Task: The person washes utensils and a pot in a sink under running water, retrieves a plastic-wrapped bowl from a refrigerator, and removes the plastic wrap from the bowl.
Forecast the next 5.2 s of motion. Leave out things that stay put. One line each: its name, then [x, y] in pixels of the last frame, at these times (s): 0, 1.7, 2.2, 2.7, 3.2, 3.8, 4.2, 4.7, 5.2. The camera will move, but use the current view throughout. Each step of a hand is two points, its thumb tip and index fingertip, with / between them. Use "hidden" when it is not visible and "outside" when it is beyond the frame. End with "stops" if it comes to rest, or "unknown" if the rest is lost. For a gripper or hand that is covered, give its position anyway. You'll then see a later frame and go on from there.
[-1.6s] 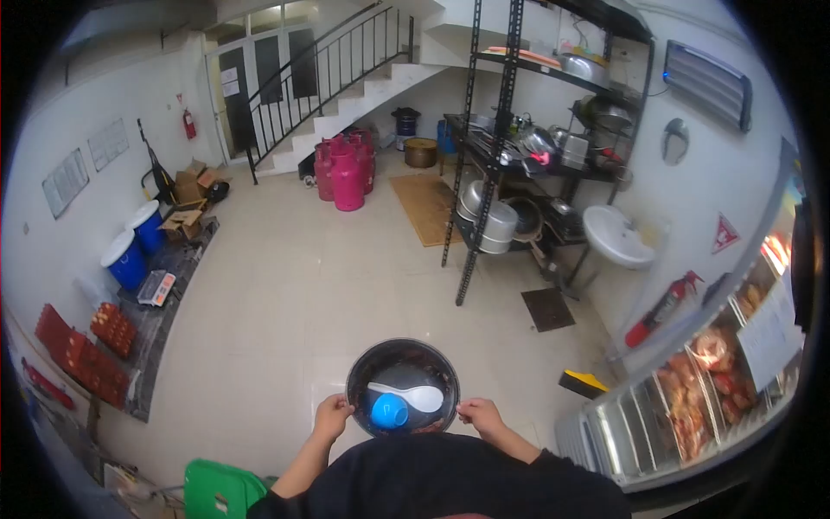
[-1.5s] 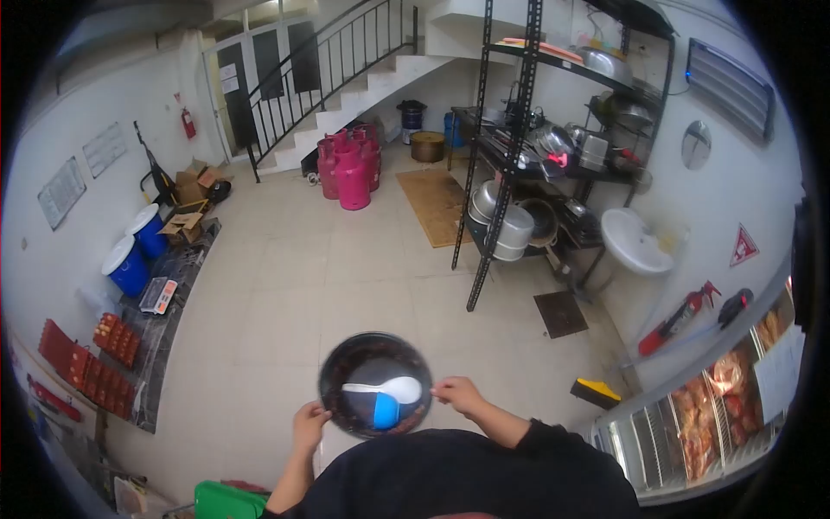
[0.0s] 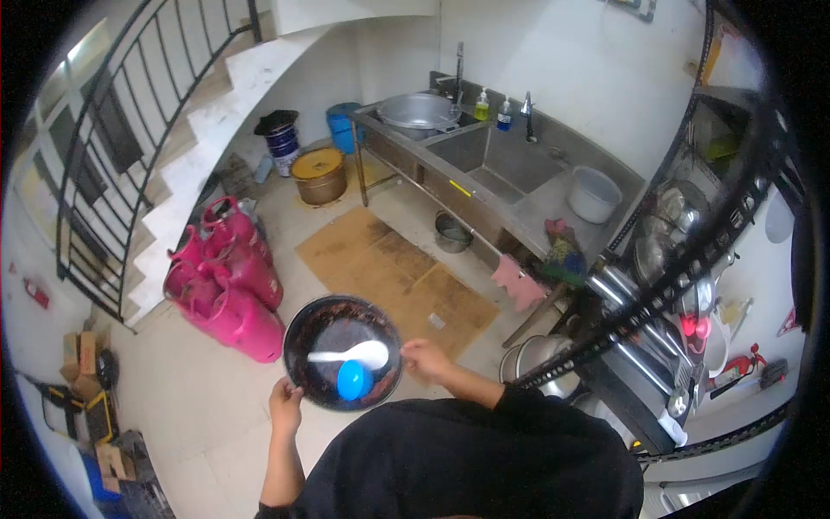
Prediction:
black cooking pot: [344, 352] [497, 183] stops
white rice paddle: [355, 354] [496, 190] stops
small blue plastic cup: [354, 380] [487, 193] stops
left hand: [302, 393]/[298, 384] [401, 130]/[381, 134] stops
right hand: [402, 351]/[403, 352] [506, 199]/[510, 200] [525, 181]/[532, 186] [519, 140]/[525, 136] [516, 149]/[510, 153] [520, 135]/[515, 136] [503, 99]/[508, 98] [516, 95]/[522, 89] [516, 101]/[524, 96]

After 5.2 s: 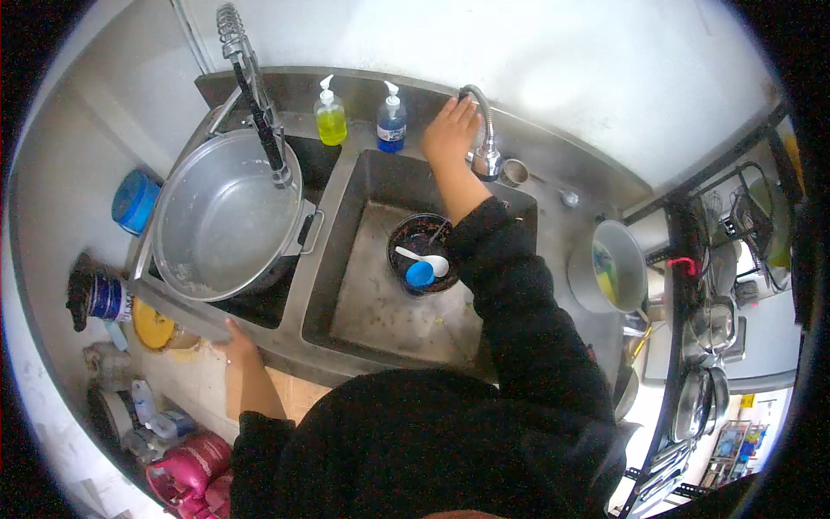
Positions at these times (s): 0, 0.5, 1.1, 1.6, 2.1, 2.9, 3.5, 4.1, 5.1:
right hand: [442, 118]/[458, 97] [445, 114]/[457, 95] [392, 215]/[406, 184] [460, 183]/[450, 188] [512, 138]/[502, 136] [506, 167]/[507, 163] [454, 192]/[466, 175] unknown

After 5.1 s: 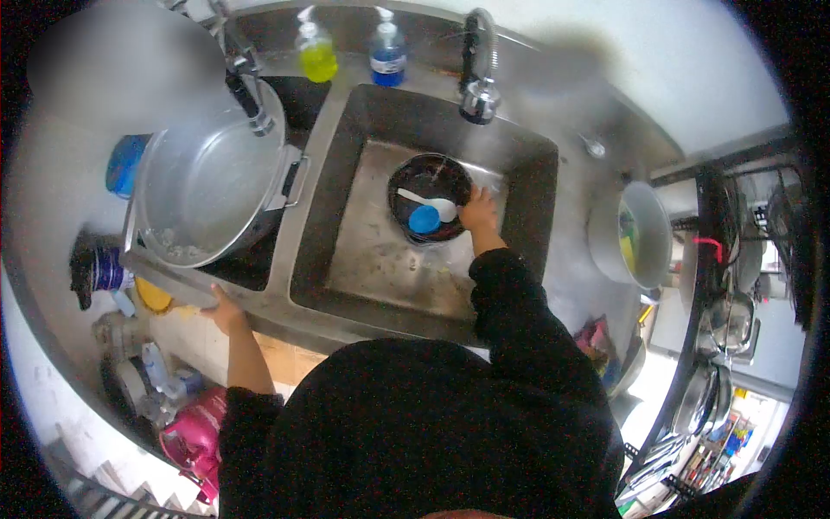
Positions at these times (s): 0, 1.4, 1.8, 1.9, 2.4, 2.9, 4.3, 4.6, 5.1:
left hand: [224, 285]/[204, 307] [214, 285]/[199, 311] [214, 286]/[200, 312] [214, 285]/[199, 312] [215, 289]/[203, 304] [330, 437]/[322, 432] [339, 472]/[336, 473] [345, 473]/[341, 472] [346, 471]/[342, 471]
right hand: [463, 207]/[475, 187] [450, 137]/[439, 148] [454, 128]/[442, 130] [456, 131]/[445, 132] [430, 246]/[429, 250] [381, 373]/[394, 341] [376, 372]/[390, 341] [378, 364]/[393, 338] [378, 366]/[395, 333]

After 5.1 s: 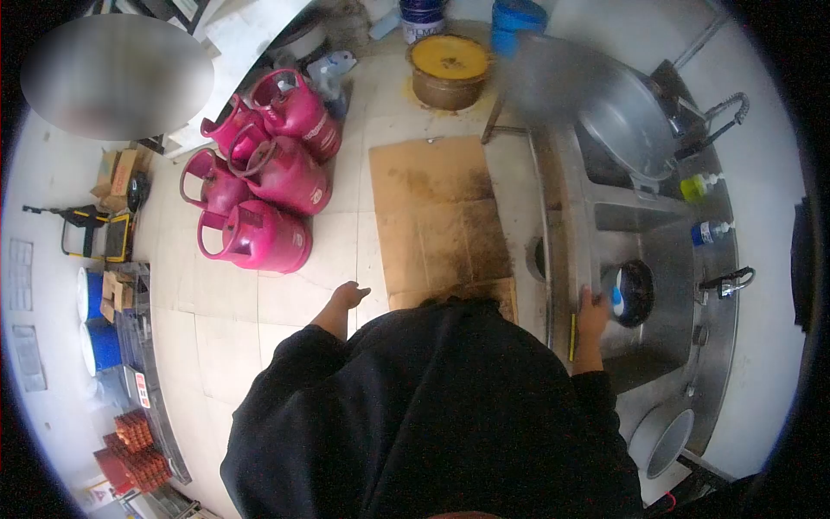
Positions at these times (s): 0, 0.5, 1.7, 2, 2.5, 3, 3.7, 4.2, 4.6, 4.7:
left hand: [370, 291]/[355, 286] [477, 185]/[464, 156] [762, 230]/[756, 212] [762, 243]/[758, 219] [759, 248]/[752, 229] [754, 257]/[747, 258] [729, 266]/[732, 257] [736, 262]/[742, 245] [696, 253]/[699, 233] [655, 230]/[661, 204]
right hand: [587, 289]/[601, 294] [594, 291]/[607, 297] [606, 390]/[613, 393] [600, 380]/[606, 384] [641, 370]/[644, 373] [697, 330]/[692, 333] [694, 417]/[691, 419] [689, 412]/[685, 419] stops

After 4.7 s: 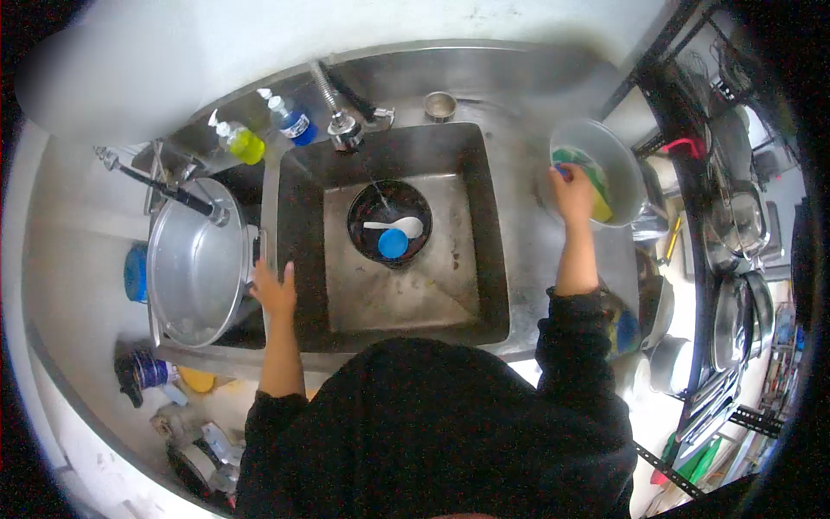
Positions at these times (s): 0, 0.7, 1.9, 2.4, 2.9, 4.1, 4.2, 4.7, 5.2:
white rice paddle: [397, 227] [397, 227] [393, 233] [394, 223] [406, 214] [404, 240] [408, 243] [404, 252] [386, 252]
chrome gooseneck faucet: [335, 105] [335, 105] [335, 105] [335, 105] [335, 105] [335, 125] [333, 127] [338, 130] [341, 131]
left hand: [292, 268]/[260, 259] [287, 311]/[253, 296] [285, 305]/[255, 292] [272, 135]/[239, 113] [264, 65]/[292, 70] [330, 65]/[328, 68] [328, 69]/[326, 72] [328, 68]/[311, 72] [325, 70]/[309, 71]
right hand: [553, 172]/[563, 169] [351, 155]/[352, 159] [375, 224]/[389, 230] [401, 237]/[403, 221] [421, 227]/[421, 222] [410, 241]/[415, 241] [416, 237]/[421, 237] [414, 252]/[417, 254] [396, 258]/[401, 260]

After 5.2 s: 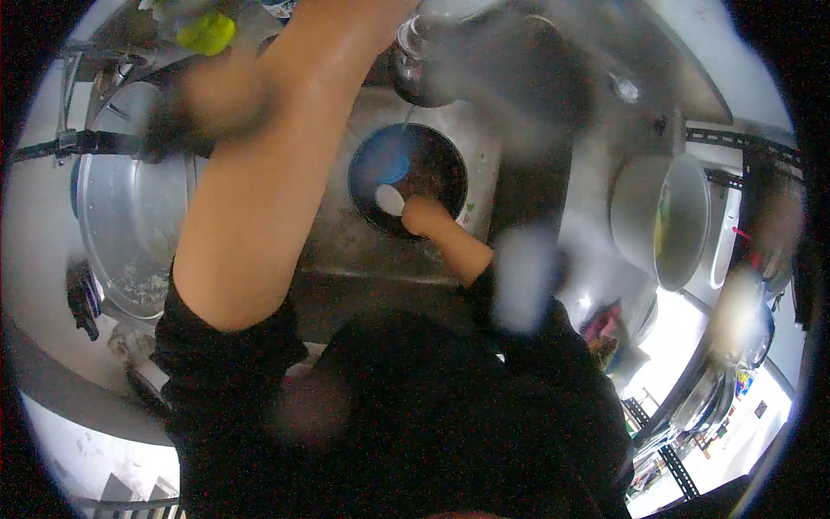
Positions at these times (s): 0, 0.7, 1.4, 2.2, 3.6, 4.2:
white rice paddle: [394, 204] [374, 180] [381, 163] [399, 159] [418, 141] [367, 183]
chrome gooseneck faucet: [418, 42] [425, 35] [412, 26] [408, 21] [420, 34] [423, 37]
right hand: [407, 217]/[411, 216] [367, 209]/[372, 205] [387, 179]/[392, 174] [410, 171]/[414, 167] [420, 160]/[421, 151] [381, 200]/[383, 198]

